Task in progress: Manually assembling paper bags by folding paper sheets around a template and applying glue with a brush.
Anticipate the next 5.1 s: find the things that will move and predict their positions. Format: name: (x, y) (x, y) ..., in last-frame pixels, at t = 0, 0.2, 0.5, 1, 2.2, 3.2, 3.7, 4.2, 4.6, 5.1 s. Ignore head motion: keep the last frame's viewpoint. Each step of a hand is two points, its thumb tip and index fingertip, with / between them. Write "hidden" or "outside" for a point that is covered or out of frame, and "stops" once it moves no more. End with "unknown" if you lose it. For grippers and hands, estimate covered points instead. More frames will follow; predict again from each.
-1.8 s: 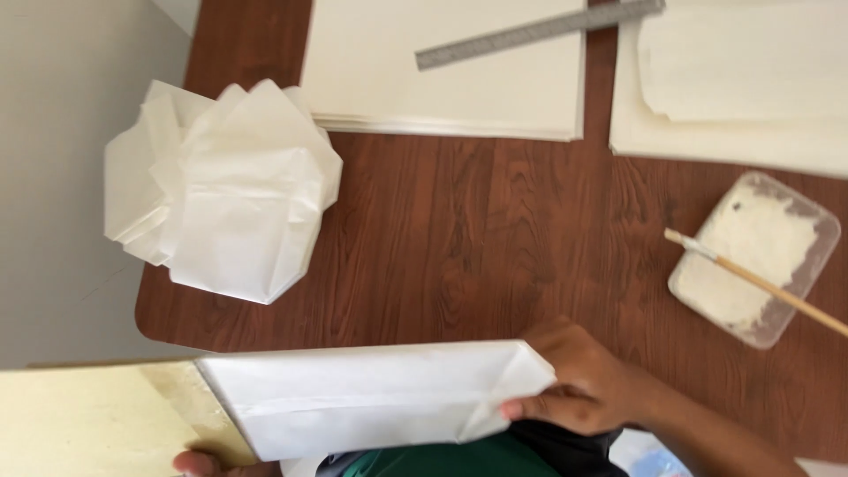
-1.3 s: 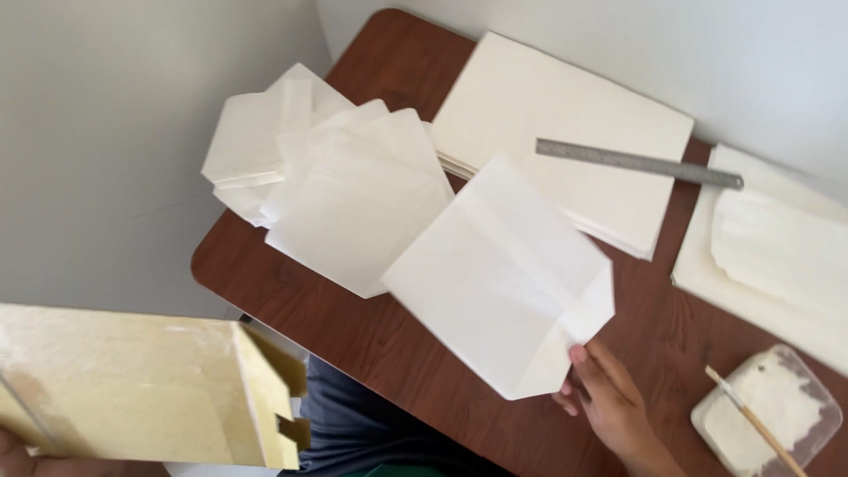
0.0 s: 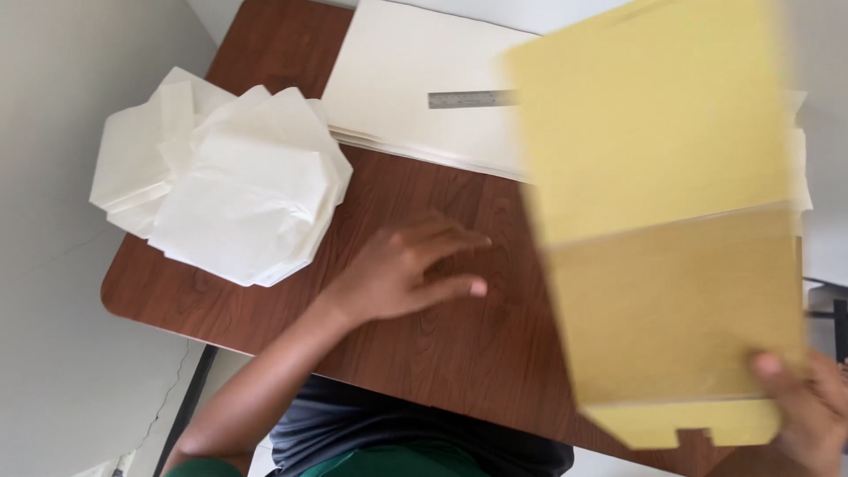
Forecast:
yellow cardboard template: (666, 225) (802, 263) (813, 261) (821, 257) (812, 251) outside (838, 256) (836, 280) (812, 268) (815, 326)
white paper sheet: (431, 80) (431, 80) (431, 80) (460, 86) (479, 94) (546, 254) (466, 313) (475, 325) stops
left hand: (472, 279)/(486, 247) (470, 188)/(484, 169) (458, 161)/(472, 143) (457, 144)/(464, 139) (466, 86)/(473, 83) (551, 332)/(570, 345) (467, 403)/(462, 402) unknown
right hand: (753, 356)/(748, 336) outside (831, 374)/(836, 355) (824, 375)/(822, 360) (816, 364)/(830, 346) (840, 373)/outside (835, 376)/(841, 357) (838, 392)/outside (830, 385)/(832, 363) outside

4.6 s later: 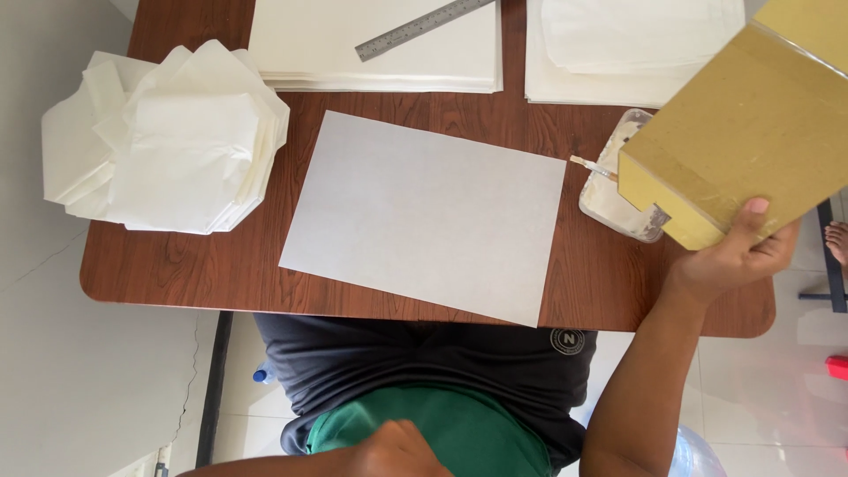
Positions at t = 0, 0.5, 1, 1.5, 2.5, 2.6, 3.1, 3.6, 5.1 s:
yellow cardboard template: (749, 106) (756, 161) (547, 170) (445, 134) stops
white paper sheet: (427, 215) (427, 215) (385, 193) (375, 214) (378, 229) stops
left hand: (378, 438)/(416, 449) outside (356, 252)/(340, 223) (365, 271)/(336, 249) (369, 273)/(331, 239) (369, 274)/(331, 239) (369, 274)/(331, 239) (369, 275)/(330, 238) (367, 277)/(321, 239)
right hand: (767, 201)/(770, 185) (792, 253)/(815, 238) (558, 289)/(564, 267) (453, 261)/(479, 206) (467, 268)/(460, 234) (467, 269)/(457, 231) (466, 267)/(455, 231) (466, 269)/(454, 233) (464, 271)/(451, 240)

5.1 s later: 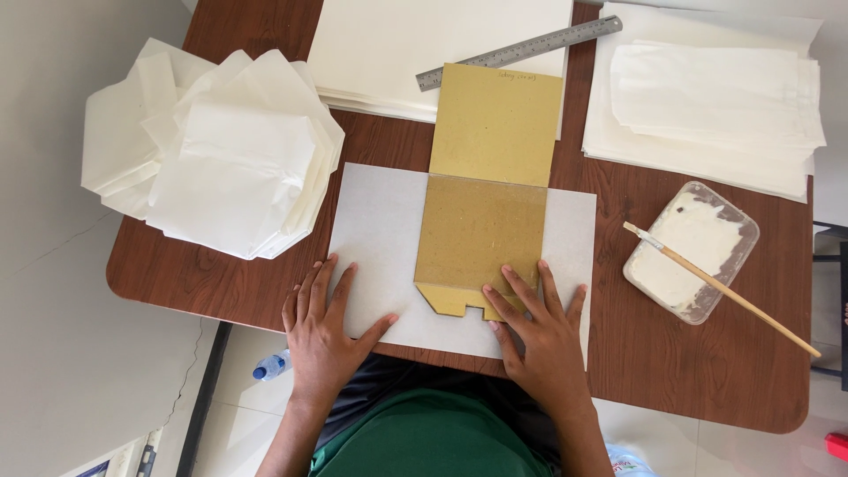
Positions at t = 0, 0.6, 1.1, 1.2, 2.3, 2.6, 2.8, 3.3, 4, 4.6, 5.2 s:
white paper sheet: (404, 258) (403, 254) (455, 266) (464, 258) (478, 273) (478, 273) (478, 273) (476, 278) (478, 274) (484, 276) (487, 273)
left hand: (394, 312)/(352, 268) (380, 310)/(325, 275) (455, 332)/(467, 312) (470, 337)/(489, 326) (457, 319)/(485, 241) (457, 318)/(484, 241) (457, 318)/(484, 240) (479, 251)/(490, 220) (481, 217)/(497, 200) (481, 236)/(491, 200) (481, 234)/(487, 197)
right hand: (494, 322)/(485, 289) (495, 323)/(488, 290) (498, 325)/(502, 272) (500, 324)/(509, 266) (500, 322)/(502, 273) (499, 319)/(499, 269) (501, 321)/(499, 274) (532, 309)/(506, 280) (399, 383)/(380, 327) (542, 307)/(587, 277) (545, 314)/(553, 318)

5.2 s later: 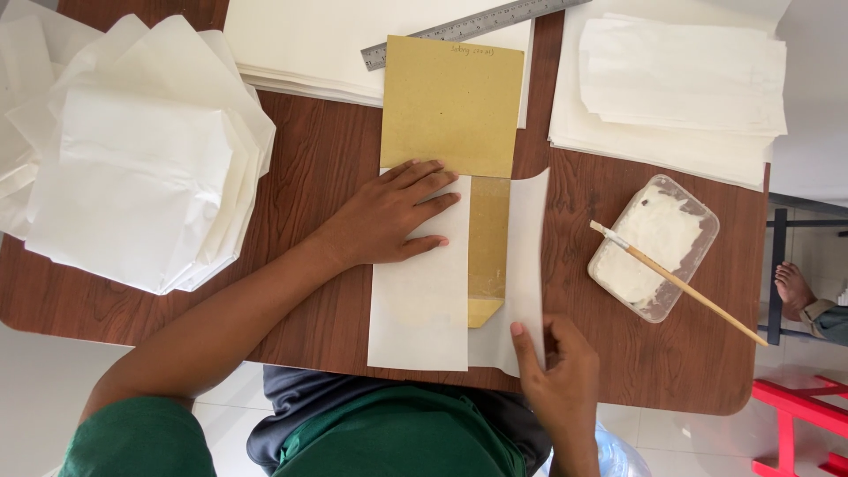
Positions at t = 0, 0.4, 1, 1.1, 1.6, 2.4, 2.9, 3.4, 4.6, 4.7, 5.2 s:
white paper sheet: (453, 274) (440, 271) (438, 273) (439, 273) (437, 266) (432, 270) (429, 269) (432, 266) (424, 260) (425, 262) (434, 273)
left hand: (446, 239)/(452, 198) (449, 239)/(475, 201) (440, 236)/(456, 216) (434, 228)/(455, 216) (414, 209)/(453, 211) (424, 193)/(436, 203) (416, 192)/(457, 193) (420, 197)/(455, 197) (410, 180)/(436, 187) (419, 181)/(423, 192) (440, 251)/(432, 198)
right hand: (515, 326)/(523, 327) (467, 339)/(473, 346) (491, 260)/(482, 239) (481, 248)/(480, 213) (428, 401)/(431, 320) (450, 264)/(455, 206) (430, 453)/(400, 382) (376, 335)/(376, 269) (400, 349)/(395, 305) (420, 339)/(410, 307) (519, 346)/(524, 308)

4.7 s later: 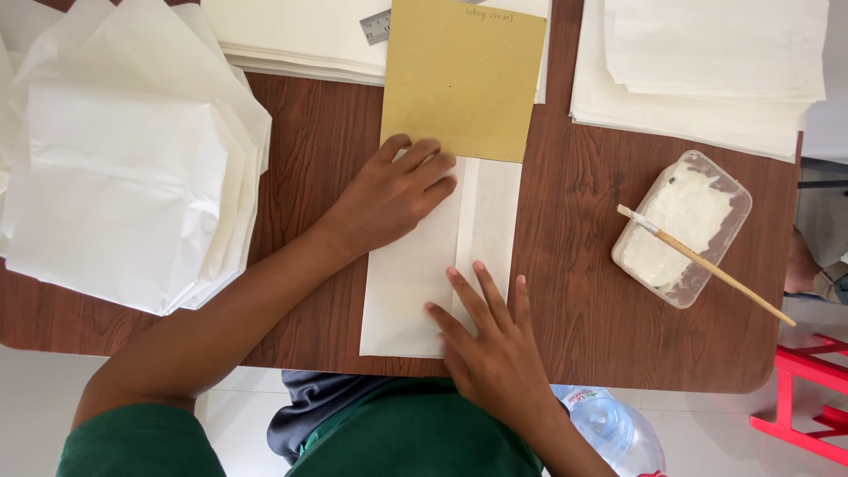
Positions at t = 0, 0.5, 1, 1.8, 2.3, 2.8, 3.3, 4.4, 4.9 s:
white paper sheet: (443, 257) (452, 264) (453, 261) (459, 249) (459, 246) (458, 247) (465, 246) stops
left hand: (431, 168)/(437, 180) (456, 241)/(446, 185) (454, 248)/(454, 176) (456, 274)/(473, 181) (456, 278)/(479, 177) (457, 276)/(480, 178) (463, 266)/(483, 173) (467, 266)/(481, 176) (464, 266)/(472, 187)
right hand: (441, 337)/(429, 306) (543, 338)/(548, 300) (548, 354)/(543, 315) (547, 131)/(535, 95) (547, 122)/(533, 87) (549, 130)/(539, 91) (529, 223)/(536, 186) (540, 224)/(532, 180) (530, 251)/(524, 202)

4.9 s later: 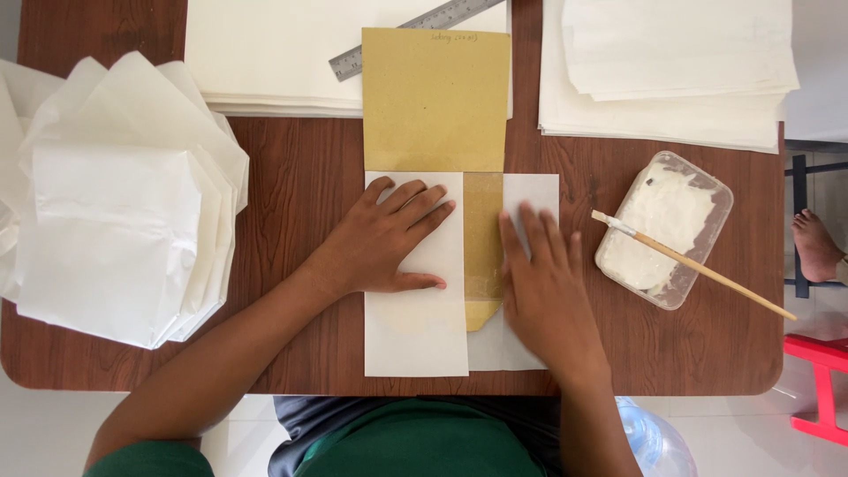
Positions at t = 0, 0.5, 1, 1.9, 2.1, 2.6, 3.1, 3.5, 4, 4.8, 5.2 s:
wooden glue brush: (693, 265) (693, 265) (730, 271) outside outside outside (845, 351) (637, 326) (500, 334) (580, 302) (585, 335)
left hand: (445, 287)/(447, 210) (437, 320)/(446, 200) (440, 312)/(449, 202) (455, 217)/(462, 201) (454, 219)/(461, 201) (444, 281)/(451, 204) (445, 294)/(451, 192) (447, 319)/(449, 194) stops
right hand: (506, 268)/(497, 221) (735, 323)/(703, 308) (806, 291)/(780, 280) outside/(831, 316) outside outside outside (674, 366)/(648, 328) (522, 398)/(525, 360) (570, 301)/(576, 304) (573, 343)/(567, 336)

